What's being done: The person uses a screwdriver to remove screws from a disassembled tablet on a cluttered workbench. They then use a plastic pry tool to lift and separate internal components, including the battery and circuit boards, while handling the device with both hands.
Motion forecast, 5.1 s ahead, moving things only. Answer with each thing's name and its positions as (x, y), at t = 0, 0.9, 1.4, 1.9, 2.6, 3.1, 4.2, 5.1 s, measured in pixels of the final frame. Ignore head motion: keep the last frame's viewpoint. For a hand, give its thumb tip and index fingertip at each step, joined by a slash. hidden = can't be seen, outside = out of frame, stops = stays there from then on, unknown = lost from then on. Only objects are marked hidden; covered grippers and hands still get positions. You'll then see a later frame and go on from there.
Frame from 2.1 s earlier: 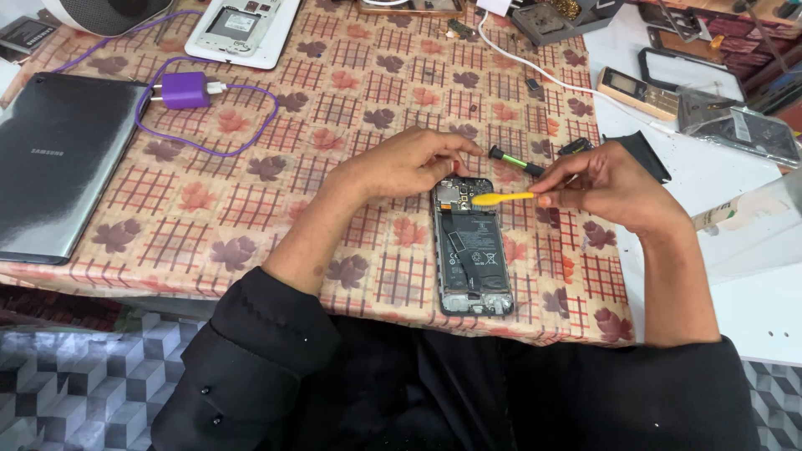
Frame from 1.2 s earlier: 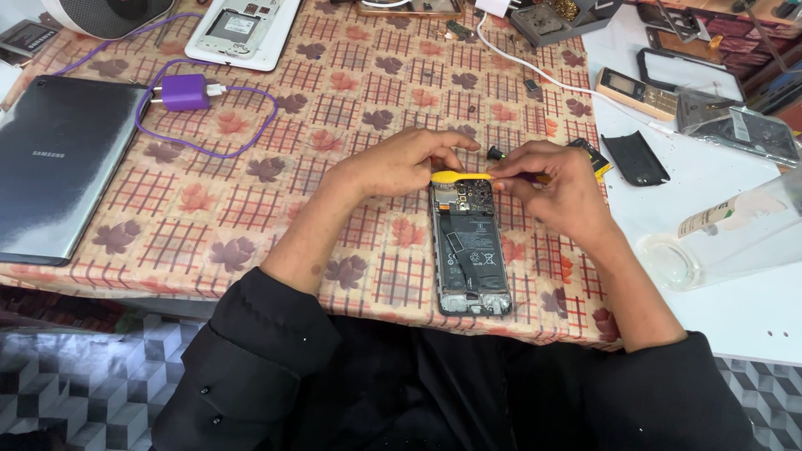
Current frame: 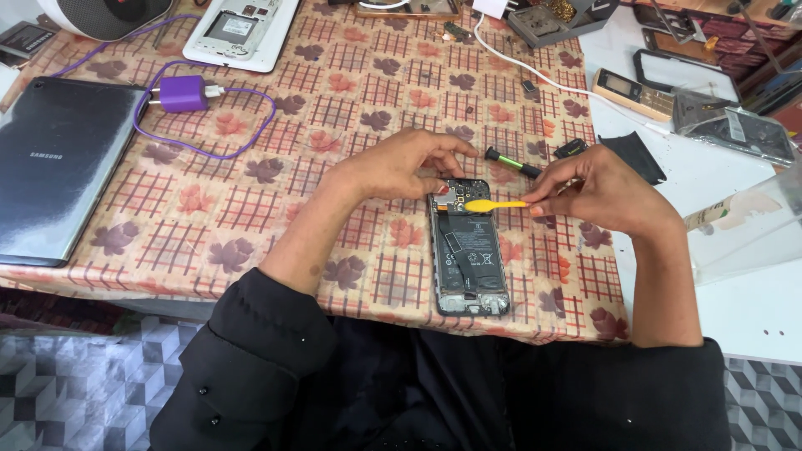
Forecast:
yellow cleaning brush: (501, 204) (506, 183) (490, 189) (552, 135) stops
opened black smartphone: (469, 247) (469, 247) (469, 247) (474, 250) (462, 242) (406, 328) (237, 22) (235, 26)
left hand: (444, 193)/(478, 154) (445, 195)/(479, 154) (445, 197)/(475, 157) (467, 306)/(503, 174) (470, 317)/(494, 286) (370, 402)/(375, 375) (265, 68)/(297, 8) (144, 179)/(25, 130)
right hand: (541, 210)/(532, 199) (544, 189)/(535, 179) (523, 201)/(515, 190) (568, 160)/(573, 141) (556, 166)/(573, 128) (565, 164)/(561, 132) (563, 179)/(549, 139) (559, 174)/(556, 141)

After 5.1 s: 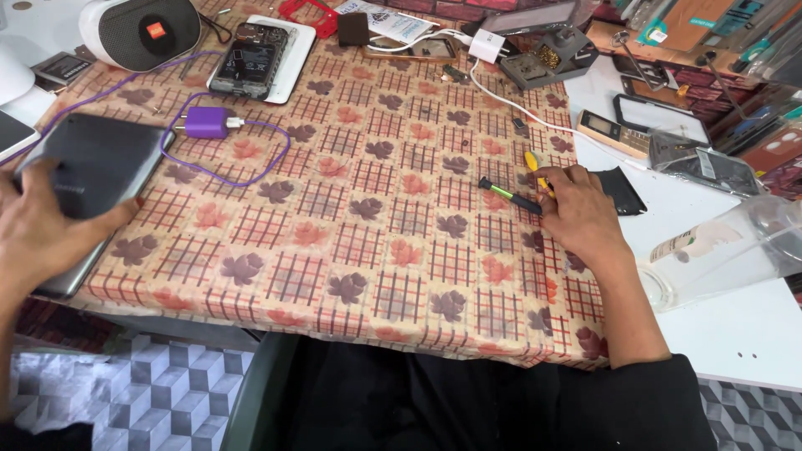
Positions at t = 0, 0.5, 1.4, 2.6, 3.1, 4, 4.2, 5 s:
gray Samsung tablet back cover: (85, 188) (114, 257) (392, 262) (450, 243) (448, 254) (437, 255) (440, 232) (312, 80)
left hand: (155, 197)/(46, 147) (154, 296)/(106, 218) (399, 322)/(423, 240) (447, 180)/(420, 181) (453, 195)/(428, 185) (453, 184)/(426, 186) (435, 159)/(406, 154) (365, 115)/(363, 111)
right hand: (548, 204)/(545, 173) (551, 200)/(547, 172) (545, 199)/(540, 182) (494, 190)/(518, 199) (479, 201)/(507, 210) (539, 182)/(520, 215) (537, 181)/(527, 189) (497, 198)/(513, 199)

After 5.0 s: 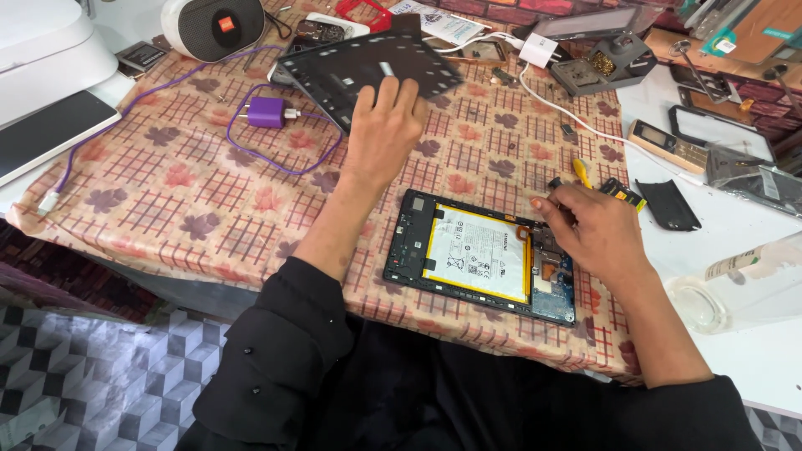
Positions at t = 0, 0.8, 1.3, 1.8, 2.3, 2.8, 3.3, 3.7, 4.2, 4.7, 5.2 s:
gray Samsung tablet back cover: (370, 75) (413, 148) (478, 169) (480, 162) stops
tablet body with white battery: (481, 256) (481, 256) (481, 256) (481, 256) (472, 259) (462, 253) stops
green and black screwdriver: (555, 184) (555, 184) (564, 190) (571, 195) (593, 186) (603, 174) (592, 175) stops
left hand: (410, 113)/(408, 109) (392, 195)/(416, 178) (444, 204)/(456, 193) (470, 205)/(487, 205) (553, 267)/(561, 235) (535, 314)/(545, 239) (538, 257)/(535, 204) (511, 210)/(519, 214) stops
right hand: (537, 204)/(553, 207) (546, 197)/(554, 195) (553, 198)/(549, 190) (567, 206)/(568, 191) (580, 194)/(593, 188) (601, 163)/(616, 156) (589, 166)/(609, 157) stops

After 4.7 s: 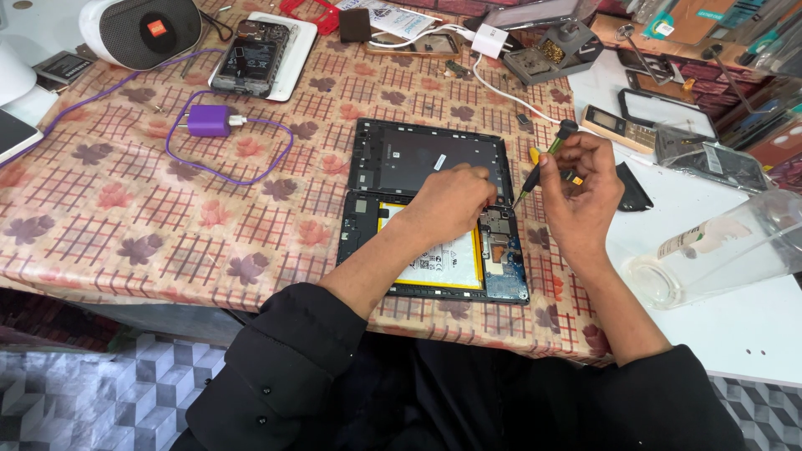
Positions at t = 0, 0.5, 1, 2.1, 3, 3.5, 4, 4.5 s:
green and black screwdriver: (543, 163) (542, 163) (540, 165) (542, 167) (543, 167) (543, 165) (545, 165) (575, 152)
left hand: (480, 203)/(487, 206) (480, 203)/(487, 206) (479, 207)/(478, 203) (402, 284)/(400, 202) (432, 208)/(425, 200) (459, 202)/(443, 196) (479, 208)/(480, 198) (507, 208)/(508, 208)
right hand: (544, 155)/(564, 144) (546, 155)/(566, 145) (539, 158)/(575, 135) (531, 169)/(572, 127) (534, 170)/(578, 125) (537, 178)/(570, 129) (541, 171)/(581, 126) (574, 160)/(627, 121)

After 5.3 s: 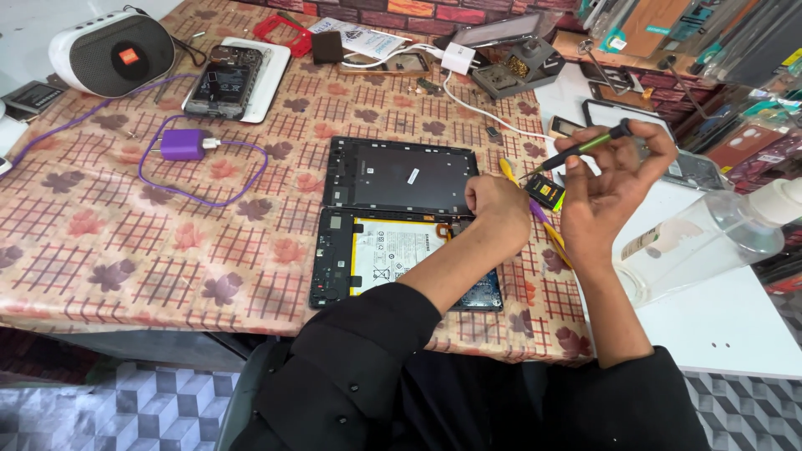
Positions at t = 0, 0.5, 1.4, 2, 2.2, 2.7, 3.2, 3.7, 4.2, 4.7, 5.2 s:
green and black screwdriver: (574, 150) (361, 388) (639, 41) (556, 139) (537, 192) (537, 193) (545, 182) (527, 204) (521, 205) stops
left hand: (499, 244)/(500, 220) (434, 137)/(429, 120) (617, 406)/(563, 360) outside (485, 290)/(481, 292) (458, 235)/(456, 227) (464, 236)/(454, 228) (465, 236)/(462, 224) stops
right hand: (572, 161)/(629, 135) (352, 422)/(367, 381) (607, 16)/(608, 23) (558, 110)/(543, 107) (533, 177)/(536, 144) (522, 191)/(533, 169) (530, 196)/(598, 145) (514, 220)/(556, 155) (510, 221)/(549, 167) (503, 222)/(552, 171) (518, 218)/(551, 171)

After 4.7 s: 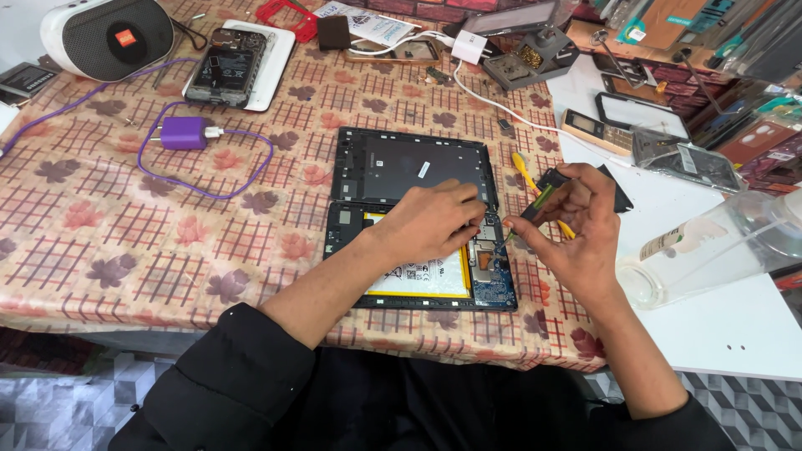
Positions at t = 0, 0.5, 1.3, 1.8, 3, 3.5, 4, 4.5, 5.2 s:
green and black screwdriver: (534, 207) (532, 207) (519, 170) (519, 186) (532, 200) (530, 208) (529, 212) (560, 199) (567, 196)
left hand: (474, 232)/(473, 220) (474, 231)/(473, 221) (477, 233)/(474, 226) (475, 232)/(470, 227) (475, 233)/(471, 226) (476, 235)/(475, 227) (487, 242)/(496, 235) (492, 252)/(495, 244) (493, 265)/(487, 253)
right hand: (513, 218)/(566, 166) (528, 215)/(565, 167) (514, 209)/(509, 179) (528, 223)/(531, 163) (519, 233)/(563, 162) (535, 212)/(563, 173) (528, 220)/(566, 181) (557, 205)/(606, 167) (567, 201)/(618, 169)

